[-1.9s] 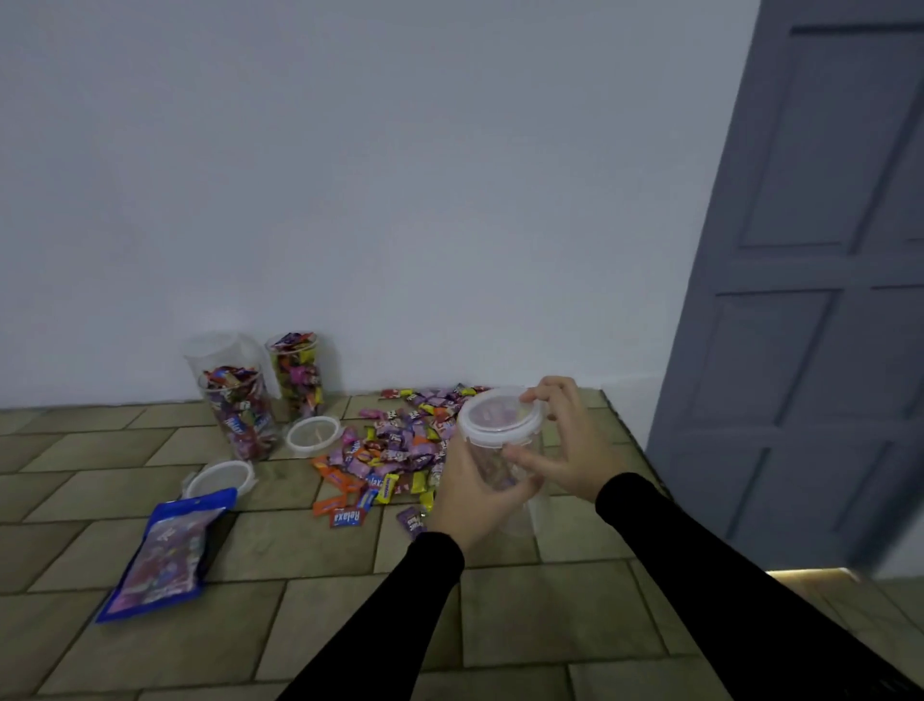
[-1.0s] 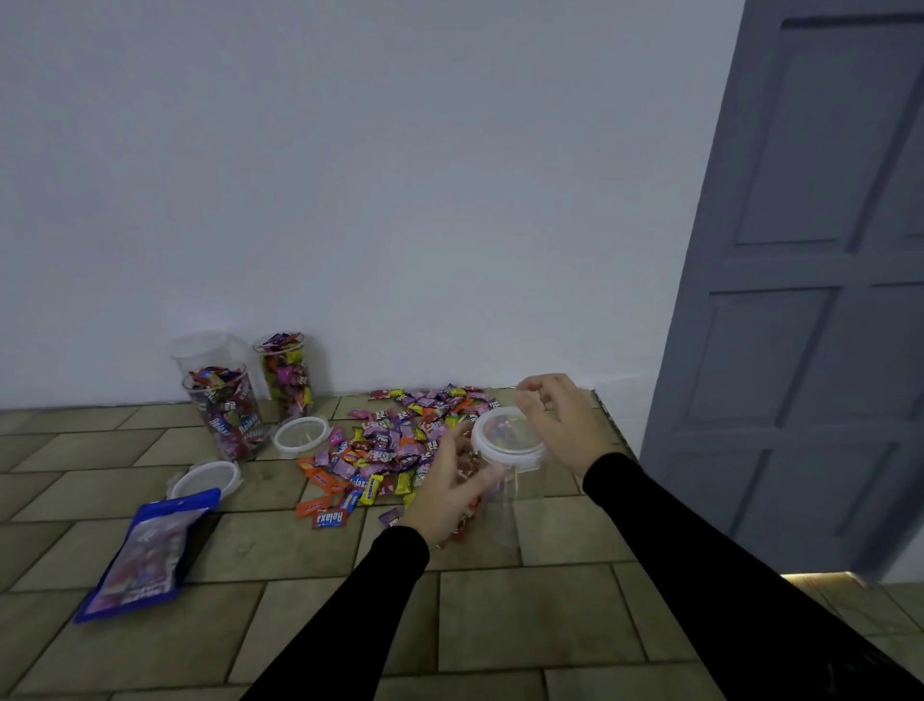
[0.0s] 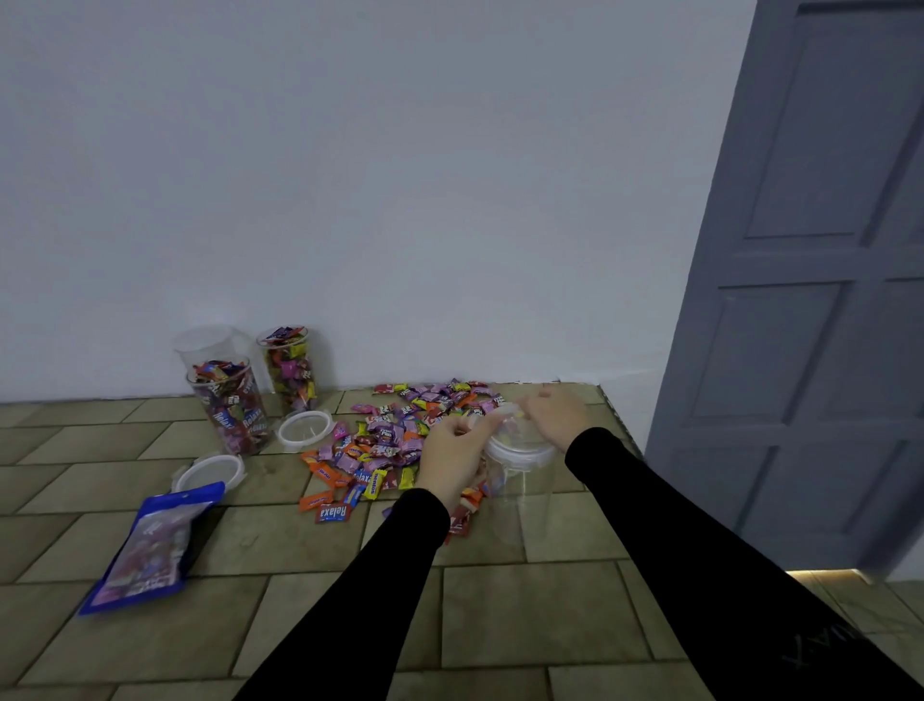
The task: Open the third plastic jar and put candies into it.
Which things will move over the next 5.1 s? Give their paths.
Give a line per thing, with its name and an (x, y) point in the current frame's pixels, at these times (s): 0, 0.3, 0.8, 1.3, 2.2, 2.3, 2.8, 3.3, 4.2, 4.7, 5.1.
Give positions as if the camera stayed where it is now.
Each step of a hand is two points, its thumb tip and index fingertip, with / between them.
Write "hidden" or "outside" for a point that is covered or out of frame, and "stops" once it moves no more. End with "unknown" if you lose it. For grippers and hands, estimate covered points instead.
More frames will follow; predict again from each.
white-rimmed clear jar lid: (520, 435) (520, 437) (527, 438) (526, 428) (523, 424) (528, 413) (445, 497) (462, 577) stops
left hand: (500, 411)/(478, 436) (526, 425)/(506, 419) (531, 460)/(525, 425) (529, 452)/(529, 417) (523, 446)/(522, 422) (517, 426)/(514, 405) (419, 460)/(424, 451) (453, 517)/(455, 528) (473, 474)/(464, 448) (474, 439)/(464, 422) (463, 435)/(459, 420)
right hand: (524, 396)/(522, 413) (538, 388)/(535, 403) (525, 399)/(545, 442) (563, 423)/(549, 441) (492, 500)/(506, 438) (494, 502)/(515, 432) (493, 504)/(518, 433) (556, 511)/(534, 451) (502, 477)/(505, 447) (486, 443)/(479, 421) (479, 439)/(480, 427)

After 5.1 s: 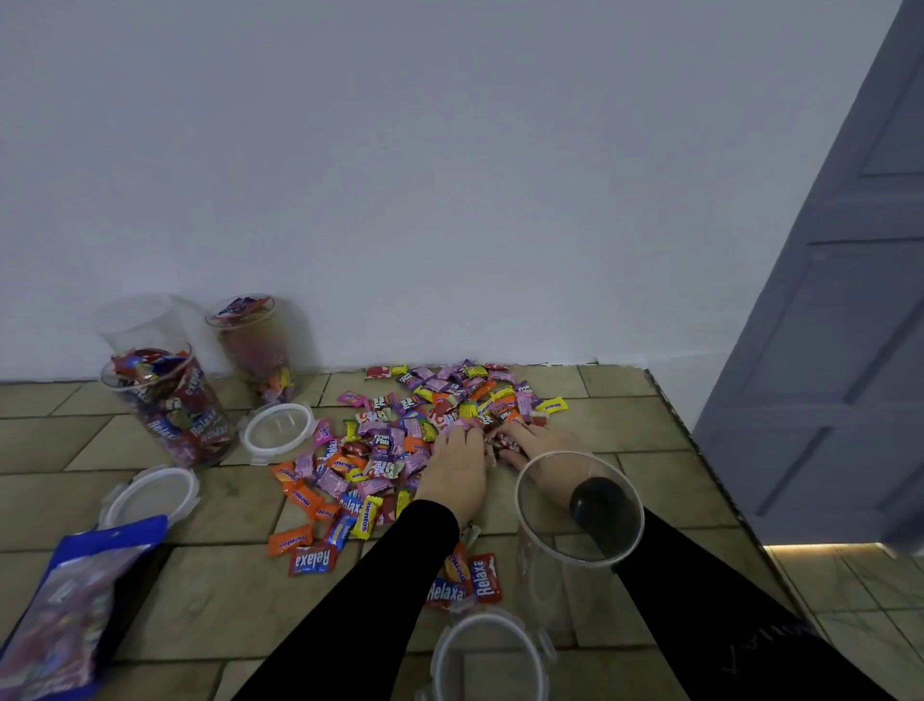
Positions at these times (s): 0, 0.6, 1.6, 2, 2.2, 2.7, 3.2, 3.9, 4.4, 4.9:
handful of wrapped candies: hidden (461, 412) (505, 374) (535, 409) (529, 412) (540, 445) (565, 621) (565, 621) hidden hidden
handful of red and blue candies: hidden (517, 414) (589, 349) (593, 374) (591, 376) (590, 375) (589, 379) (584, 383) (574, 440) (558, 589)
left hand: (480, 445)/(474, 421) (464, 418)/(467, 402) (530, 370)/(523, 362) (559, 415)/(552, 405) (555, 416)/(548, 406) (570, 460)/(575, 457) (551, 452)/(549, 436) (480, 439)/(565, 457) (489, 433)/(559, 457) (473, 426)/(545, 443)
right hand: (500, 445)/(500, 426) (512, 401)/(507, 399) (622, 334)/(577, 348) (624, 367)/(588, 392) (625, 366)/(584, 377) (624, 366)/(582, 371) (624, 369)/(584, 372) (609, 381)/(580, 384) (578, 443)/(576, 458) (574, 402)/(571, 394)

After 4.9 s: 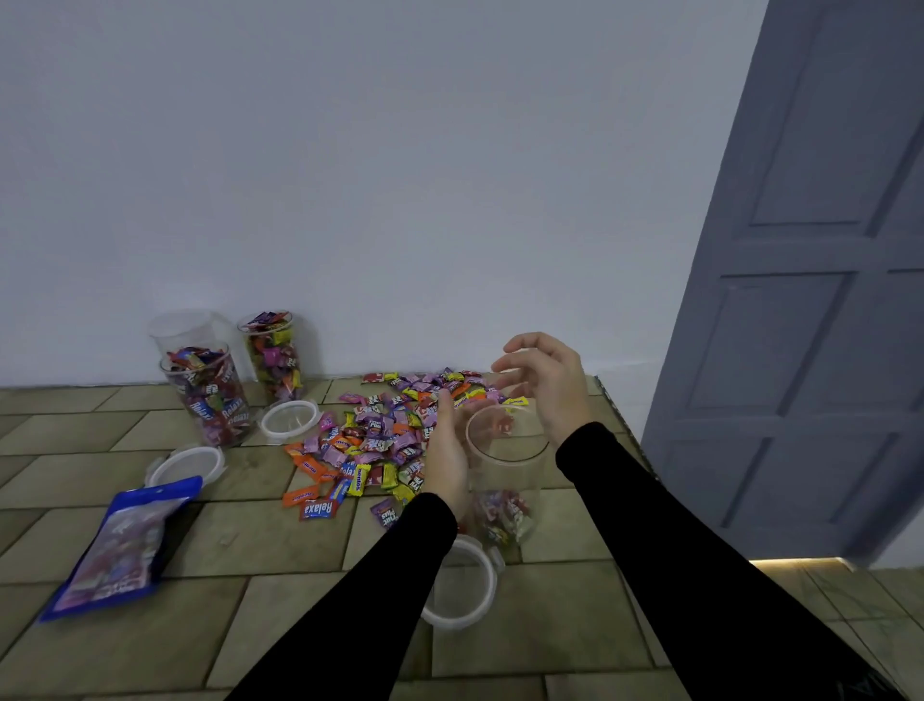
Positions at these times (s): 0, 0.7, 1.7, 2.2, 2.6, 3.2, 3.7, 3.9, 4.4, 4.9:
handful of pink and purple candies: hidden hidden (445, 389) (446, 370) (448, 333) (480, 335) (485, 362) (491, 382) (503, 503) hidden
handful of mostly orange candies: hidden hidden (485, 402) (495, 369) (513, 336) (545, 349) (542, 365) (540, 367) (536, 368) (527, 371)
left hand: (444, 390)/(498, 408) (458, 396)/(455, 395) (447, 406)/(451, 383) (449, 363)/(452, 357) (447, 330)/(453, 323) (473, 337)/(484, 319) (481, 369)/(492, 348) (478, 375)/(491, 360) (477, 397)/(494, 391) (440, 396)/(511, 413)
right hand: (508, 363)/(505, 355) (497, 396)/(487, 395) (467, 388)/(472, 384) (473, 354)/(473, 355) (498, 318)/(497, 320) (535, 322)/(531, 322) (536, 339)/(533, 339) (530, 340)/(530, 342) (529, 341)/(529, 343) (517, 346)/(523, 342)

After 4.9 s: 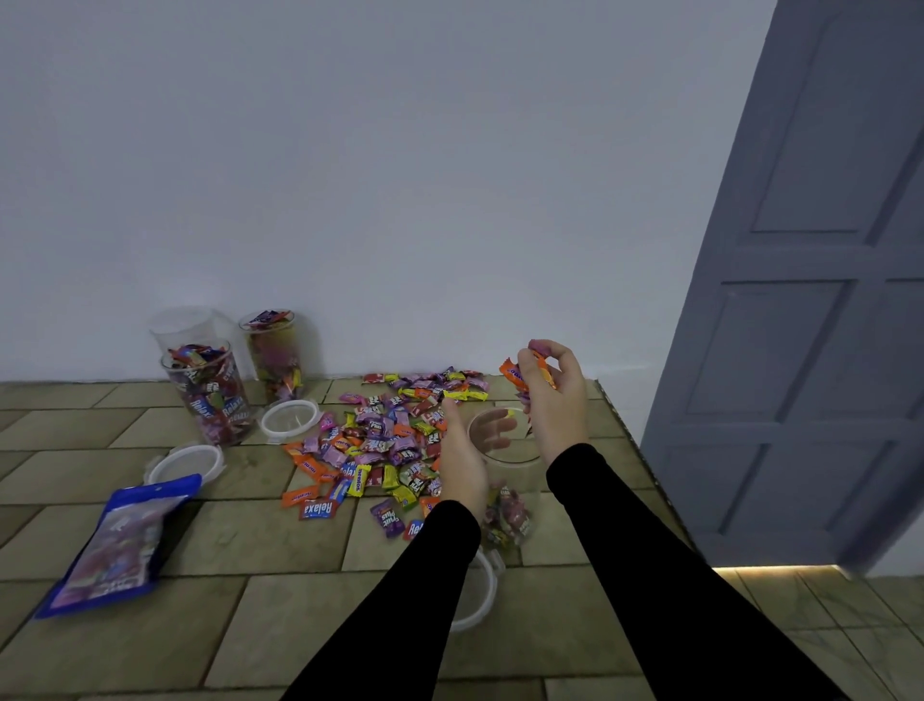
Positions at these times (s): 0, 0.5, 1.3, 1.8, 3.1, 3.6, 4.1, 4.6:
handful of mostly orange candies: (530, 373) (525, 372) (506, 488) (505, 492) hidden hidden hidden hidden
handful of blue and orange candies: hidden hidden hidden hidden hidden (334, 441) (323, 421) (367, 373)
handful of mostly purple candies: hidden hidden hidden hidden hidden (385, 437) (382, 398) (412, 331)
left hand: (442, 397)/(514, 415) (448, 397)/(511, 418) (448, 393)/(496, 410) (447, 391)/(493, 405) (341, 450)/(331, 433) (341, 452)/(337, 446) (333, 417)/(334, 425) (363, 359)/(374, 362)
right hand: (521, 348)/(527, 344) (513, 373)/(524, 361) (492, 383)/(475, 387) (480, 374)/(467, 372) (355, 456)/(374, 436) (373, 434)/(381, 440) (372, 390)/(376, 399) (408, 304)/(407, 310)

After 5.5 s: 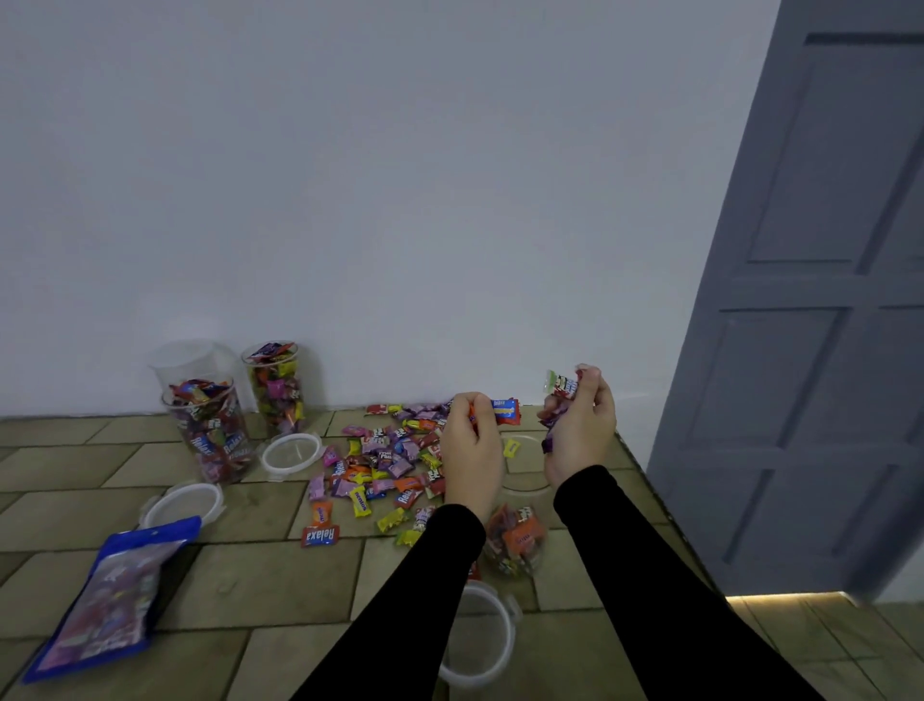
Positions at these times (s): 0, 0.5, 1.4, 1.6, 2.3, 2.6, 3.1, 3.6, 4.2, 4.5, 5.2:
handful of blue and orange candies: (492, 413) (491, 433) (516, 519) hidden hidden hidden hidden hidden hidden hidden hidden
handful of mostly purple candies: (559, 399) (552, 401) (541, 410) (546, 427) (537, 428) (513, 470) (519, 516) stops
handful of multicolored candies: hidden hidden hidden hidden hidden hidden hidden hidden hidden (422, 457) (390, 459)
left hand: (481, 394)/(495, 410) (487, 407)/(499, 408) (455, 420)/(517, 437) (459, 420)/(518, 440) (464, 421)/(515, 441) (465, 420)/(512, 442) (445, 436)/(465, 450) (384, 497)/(356, 471) (386, 473)/(366, 462) (382, 467)/(361, 468) (355, 451)/(353, 458)
right hand: (590, 370)/(571, 370) (582, 370)/(563, 372) (558, 371)/(547, 379) (546, 385)/(543, 400) (535, 419)/(535, 414) (525, 412)/(520, 396) (463, 396)/(452, 396) (406, 508)/(408, 474) (396, 479)/(412, 461) (397, 463)/(407, 472) (373, 450)/(398, 475)

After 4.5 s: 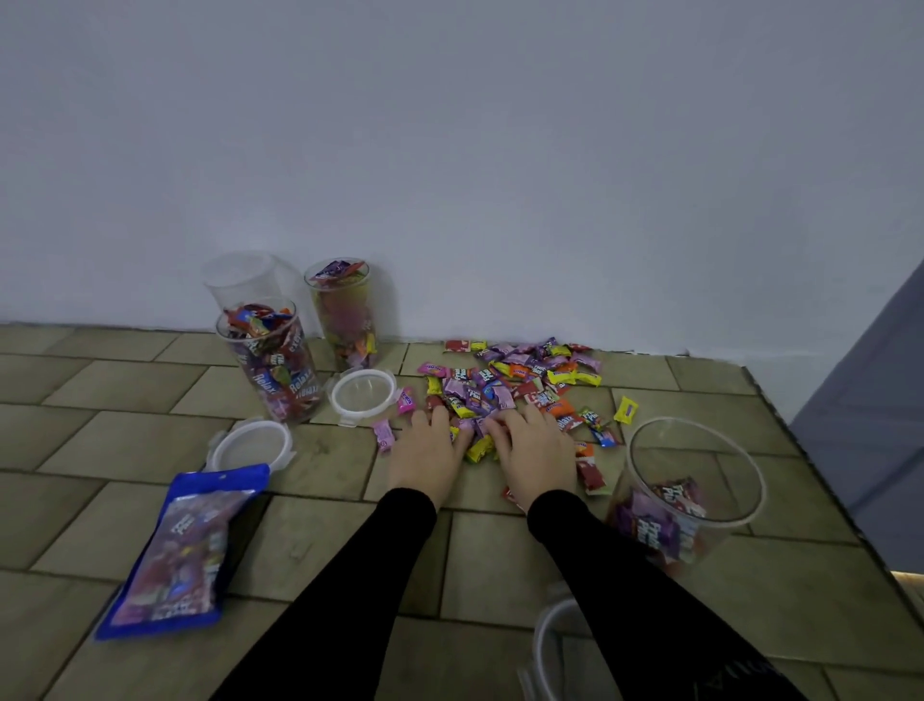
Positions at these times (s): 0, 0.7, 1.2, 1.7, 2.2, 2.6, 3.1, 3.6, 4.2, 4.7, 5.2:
handful of yellow and blue candies: (433, 421) (428, 422) (459, 378) (621, 375) (648, 378) (643, 394) hidden hidden hidden hidden hidden
handful of multicolored candies: (517, 416) (483, 419) (522, 351) (738, 366) (734, 370) (726, 368) (725, 367) (705, 362) (690, 376) (688, 387) (654, 464)
left hand: (468, 422)/(441, 419) (441, 409)/(437, 415) (458, 355)/(466, 364) (626, 341)/(625, 350) (657, 340)/(657, 354) (665, 381)/(678, 383) (636, 347)/(694, 332) (606, 377)/(677, 405) (597, 392)/(669, 428) (585, 391)/(659, 424) (587, 389)/(647, 415)
right hand: (488, 421)/(496, 431) (464, 410)/(492, 442) (529, 288)/(550, 345) (876, 321)/(774, 380) (865, 337)/(764, 381) (855, 339)/(750, 378) (853, 336)/(751, 365) (823, 314)/(751, 376) (766, 329)/(730, 376) (715, 349)/(726, 393) (668, 385)/(663, 325)

